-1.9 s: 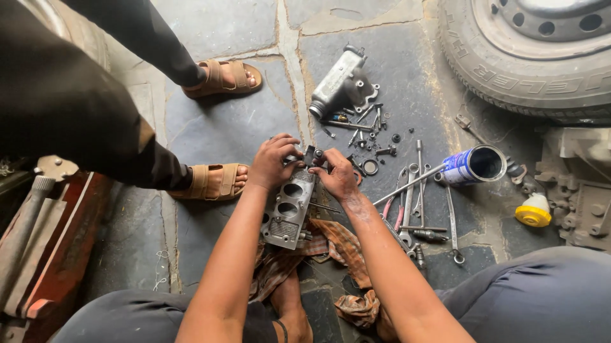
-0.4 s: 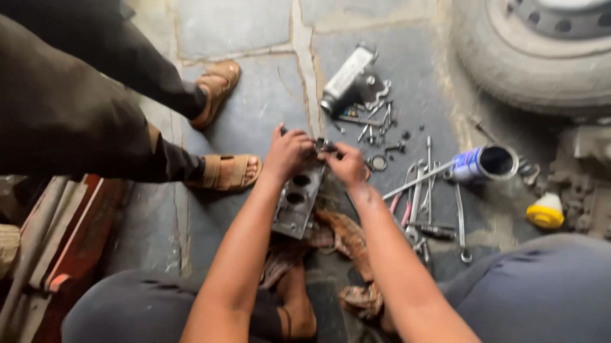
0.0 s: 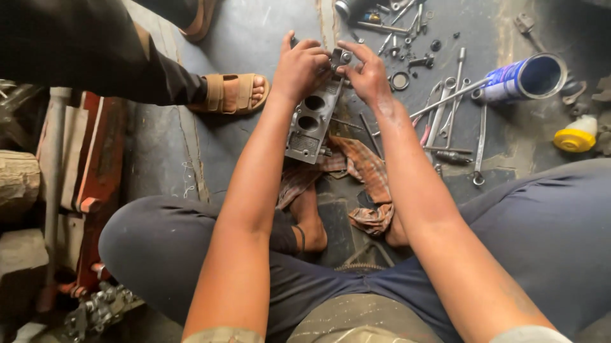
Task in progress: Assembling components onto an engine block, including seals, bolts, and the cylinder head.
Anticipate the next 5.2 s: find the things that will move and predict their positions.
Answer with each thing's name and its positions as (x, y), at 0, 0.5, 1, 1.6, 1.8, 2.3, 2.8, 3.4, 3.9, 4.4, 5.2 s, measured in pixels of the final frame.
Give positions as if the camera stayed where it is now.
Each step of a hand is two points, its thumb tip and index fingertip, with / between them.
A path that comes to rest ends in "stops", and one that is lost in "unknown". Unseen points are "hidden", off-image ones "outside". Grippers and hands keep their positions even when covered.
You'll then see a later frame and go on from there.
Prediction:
small metal rocker arm: (342, 58) (343, 67) (332, 78) (323, 76) (317, 75) (320, 77) (323, 74) (313, 79) (315, 69) stops
left hand: (330, 75)/(326, 69) (325, 64)/(320, 65) (316, 50)/(301, 44) (320, 66)/(324, 54) (319, 69)/(322, 57) (316, 69)/(319, 47) (306, 85)/(323, 70) (313, 94)/(316, 80) (314, 84)/(317, 69) (313, 85)/(315, 73) (320, 83)/(319, 69)
right hand: (339, 72)/(339, 44) (351, 63)/(340, 51) (341, 81)/(333, 72) (316, 88)/(318, 77) (318, 89)/(323, 78) (325, 71)/(326, 61) (341, 77)/(345, 68) (344, 78)/(345, 65) (344, 74)/(345, 63) (344, 72)/(344, 62) (363, 64)/(361, 60)

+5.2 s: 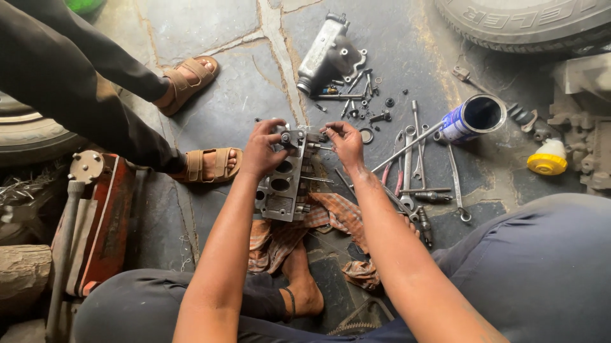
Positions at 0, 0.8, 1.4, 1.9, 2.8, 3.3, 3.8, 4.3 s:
small metal rocker arm: (286, 139) (299, 140) (294, 137) (301, 136) (307, 142) (313, 148) (310, 145) (304, 139)
left hand: (293, 152)/(290, 141) (292, 149)/(295, 137) (288, 135)/(293, 129) (296, 132)/(294, 130) (300, 130)/(302, 128) (305, 138)/(306, 135) (301, 136)/(303, 131) (295, 131)/(297, 126)
right hand: (329, 128)/(326, 126) (299, 144)/(303, 130) (304, 139)/(297, 130) (313, 149)/(309, 139) (320, 149)/(313, 144) (312, 158)/(316, 149) (309, 155)/(316, 147) (303, 152)/(305, 141)

